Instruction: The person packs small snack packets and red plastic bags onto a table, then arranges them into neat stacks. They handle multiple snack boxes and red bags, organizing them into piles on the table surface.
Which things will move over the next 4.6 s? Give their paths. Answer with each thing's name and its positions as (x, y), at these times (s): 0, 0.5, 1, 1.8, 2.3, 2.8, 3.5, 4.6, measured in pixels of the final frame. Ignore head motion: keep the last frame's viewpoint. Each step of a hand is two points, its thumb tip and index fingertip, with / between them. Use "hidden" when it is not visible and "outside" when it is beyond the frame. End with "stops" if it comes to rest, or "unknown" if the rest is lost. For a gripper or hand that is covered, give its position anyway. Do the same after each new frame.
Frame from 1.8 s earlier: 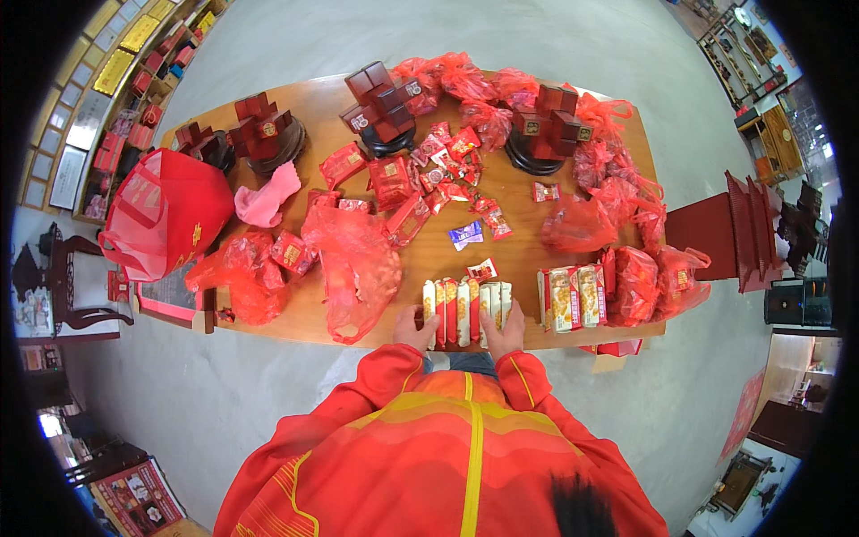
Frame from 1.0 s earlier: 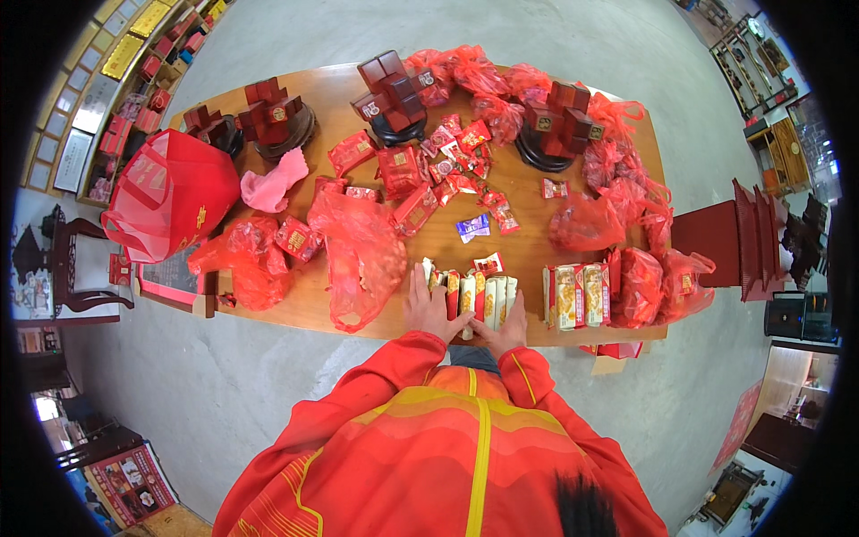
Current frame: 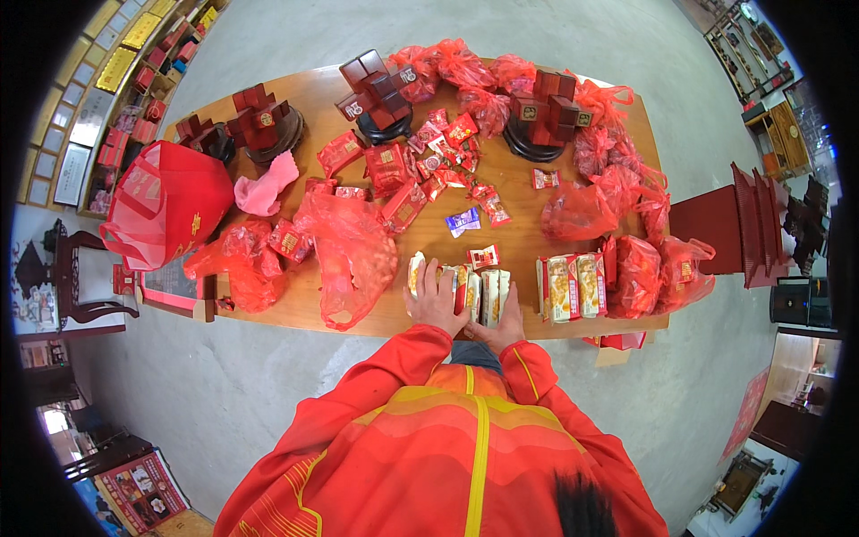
large bunch of white and yellow snack packets: (486, 295) (487, 295) (486, 297) (485, 296) (487, 294) (478, 297) (461, 291) (506, 309)
small bunch of white and yellow snack packets: (434, 281) (433, 281) (435, 289) (437, 290) (441, 285) (432, 286) (411, 288) hidden
left hand: (463, 310)/(450, 272) (464, 310)/(451, 272) (442, 299)/(415, 275) (451, 305)/(420, 287) (470, 313)/(416, 267) (452, 312)/(403, 264) (421, 301)/(409, 271) (471, 292)/(454, 275)
right hand: (468, 326)/(514, 282) (468, 326)/(514, 282) (469, 324)/(514, 281) (470, 324)/(516, 281) (469, 324)/(511, 280) (483, 311)/(472, 300) (462, 302)/(457, 287) (509, 331)/(524, 305)

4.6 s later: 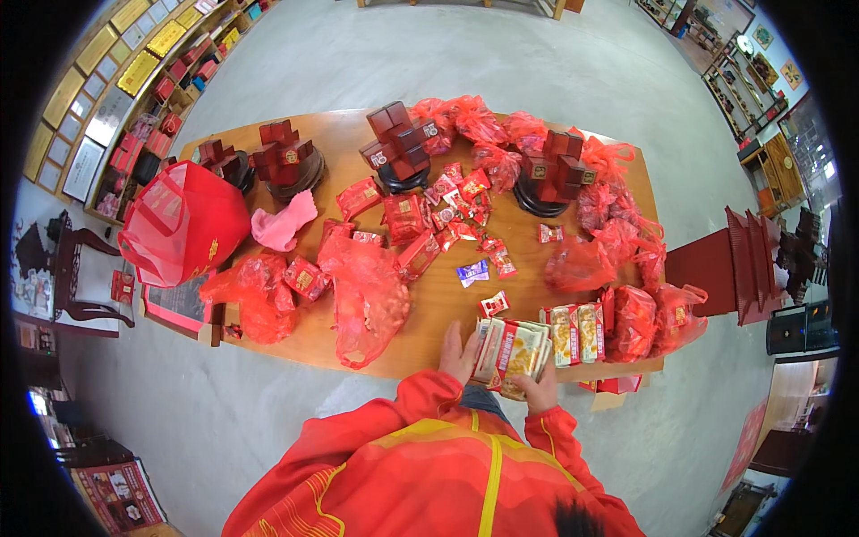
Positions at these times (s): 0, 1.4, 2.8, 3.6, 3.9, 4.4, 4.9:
large bunch of white and yellow snack packets: (511, 354) (491, 344) stops
red plastic bag of peanuts: (365, 295) (371, 296) (314, 199) stops
large red snack packet: (404, 217) (404, 217) (404, 217) (417, 215) (417, 236) (384, 345) (379, 340)
narrow red snack packet: (419, 254) (419, 254) (419, 254) (419, 254) (436, 248) hidden hidden
red patterned snack packet: hidden (349, 305) (349, 305) (349, 305) (349, 305) (354, 308) (366, 320)
left hand: (477, 338)/(461, 322) (374, 353)/(352, 342) (331, 232)/(315, 221) (425, 222)/(407, 224) (424, 254)/(411, 241) (359, 316)/(341, 298) (331, 297)/(329, 282)
right hand: (513, 375)/(527, 351) (377, 304)/(381, 253) (540, 302)/(537, 284) (549, 332)/(544, 319) (530, 334)/(531, 310) (389, 348)/(402, 329) (381, 332)/(395, 322)

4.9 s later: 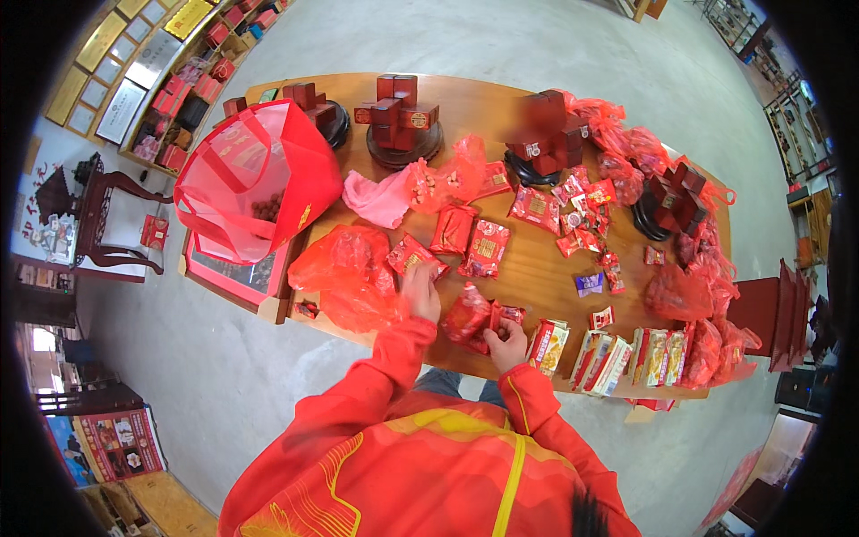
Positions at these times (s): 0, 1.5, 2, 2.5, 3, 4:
large red snack packet: (483, 338) (489, 305) (484, 262) (494, 276) (494, 276) hidden
red snack packet with gold label: (415, 259) (440, 315) (440, 315) (438, 311) (440, 262) (465, 276)
red patterned snack packet: (466, 313) (517, 309) hidden hidden hidden hidden
red snack packet with gold label: (485, 248) (485, 248) (505, 254) hidden hidden hidden
shiny red snack packet: (452, 230) (461, 232) (456, 237) (475, 214) (475, 214) (484, 219)
red snack packet with pale print: (536, 208) (536, 208) (536, 208) (530, 205) (530, 213) (507, 271)
left hand: (431, 284)/(433, 267) (462, 242)/(445, 220) (460, 264)/(448, 247) (447, 331)/(423, 290) (456, 293)/(423, 254) (466, 229)/(462, 205)
right hand: (483, 329)/(495, 319) (489, 314)/(535, 286) (489, 263)/(511, 245) (532, 240)/(544, 209) (527, 233)/(547, 216) (484, 297)/(532, 264)

